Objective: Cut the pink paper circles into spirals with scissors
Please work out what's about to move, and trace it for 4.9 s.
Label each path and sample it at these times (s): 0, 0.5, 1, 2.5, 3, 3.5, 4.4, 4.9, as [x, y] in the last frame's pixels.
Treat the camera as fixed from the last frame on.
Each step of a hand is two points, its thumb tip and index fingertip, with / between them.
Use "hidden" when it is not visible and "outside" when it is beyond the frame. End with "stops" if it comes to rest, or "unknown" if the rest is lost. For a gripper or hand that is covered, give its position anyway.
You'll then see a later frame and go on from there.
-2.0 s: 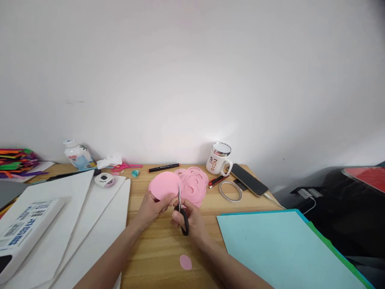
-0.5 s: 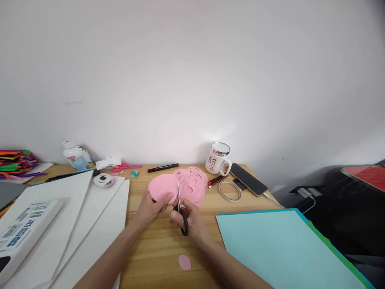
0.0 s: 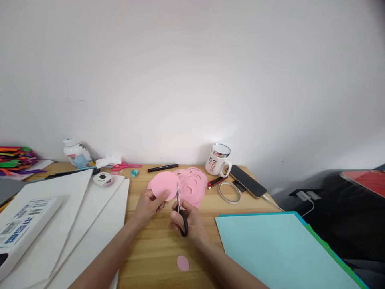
left hand: [169, 192]/[159, 208] [175, 197]/[170, 204] [173, 197]/[168, 207] [173, 198]/[169, 208] [171, 196]/[162, 210] [173, 196]/[167, 208] [171, 195]/[160, 210] [174, 196]/[166, 210]

